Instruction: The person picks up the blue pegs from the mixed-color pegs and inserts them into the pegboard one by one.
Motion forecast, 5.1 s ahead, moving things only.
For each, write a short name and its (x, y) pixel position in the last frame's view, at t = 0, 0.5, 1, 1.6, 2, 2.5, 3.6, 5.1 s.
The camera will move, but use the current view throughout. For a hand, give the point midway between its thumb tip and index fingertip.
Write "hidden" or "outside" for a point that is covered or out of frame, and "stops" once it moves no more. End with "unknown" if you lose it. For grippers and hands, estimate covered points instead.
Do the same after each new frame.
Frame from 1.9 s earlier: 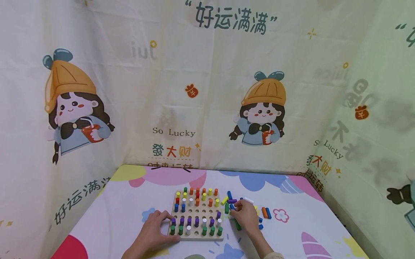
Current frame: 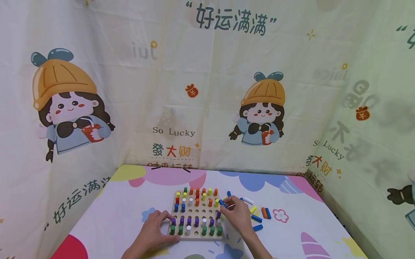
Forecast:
blue peg: (222, 204) (217, 204) (212, 203) (205, 203) (201, 204) (196, 206) (191, 207) (190, 208)
right hand: (222, 208) (217, 208) (211, 208) (204, 207) (199, 208) (195, 210) (189, 208) (217, 200)

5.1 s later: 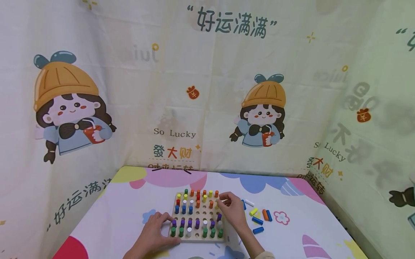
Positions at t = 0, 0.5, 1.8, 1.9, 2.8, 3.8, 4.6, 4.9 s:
blue peg: hidden hidden (230, 195) (230, 196) (230, 196) (231, 195) (225, 196) (220, 196)
right hand: (218, 201) (225, 200) (232, 199) (231, 200) (232, 201) (232, 199) (227, 202) (222, 203)

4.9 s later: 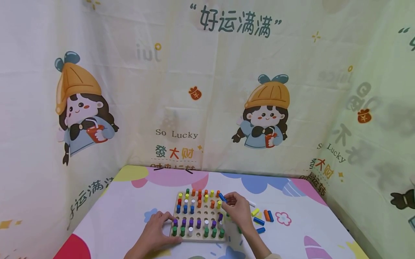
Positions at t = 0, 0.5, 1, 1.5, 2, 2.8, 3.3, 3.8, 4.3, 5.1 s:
blue peg: (222, 197) (214, 200) (206, 206) (203, 209) (200, 211) stops
right hand: (223, 204) (214, 206) (207, 211) (205, 212) (201, 210) (197, 209) (202, 209) (200, 210) (209, 216) (231, 224)

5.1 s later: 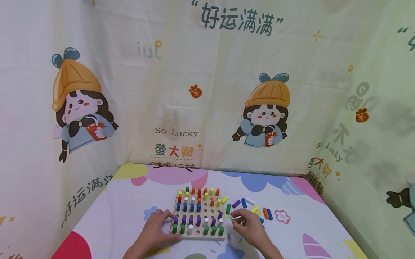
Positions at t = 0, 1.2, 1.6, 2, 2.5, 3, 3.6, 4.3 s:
blue peg: (259, 229) (259, 229) (258, 228) (257, 228) (256, 227) (251, 221) (243, 216) (232, 210)
right hand: (231, 222) (259, 228) (261, 231) (260, 233) (260, 232) (254, 227) (245, 221) (234, 216)

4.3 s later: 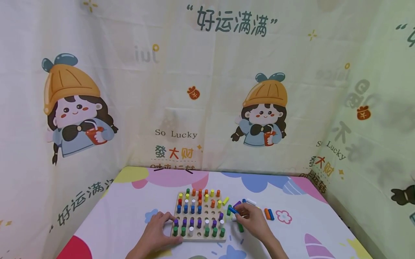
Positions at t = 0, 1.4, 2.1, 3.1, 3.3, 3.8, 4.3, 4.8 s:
blue peg: (232, 210) (213, 207) (209, 208) stops
right hand: (234, 216) (214, 210) (211, 210) (207, 210) (209, 210) (219, 213) (229, 216) (242, 217)

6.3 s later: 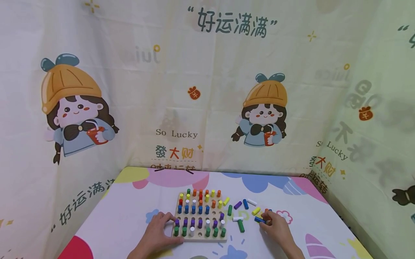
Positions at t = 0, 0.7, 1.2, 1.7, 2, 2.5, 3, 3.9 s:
blue peg: (259, 220) (254, 216) (244, 216) (236, 213) (231, 210) (224, 207) (216, 210) (213, 210)
right hand: (262, 224) (257, 220) (247, 218) (239, 215) (235, 212) (228, 208) (218, 210) (212, 208)

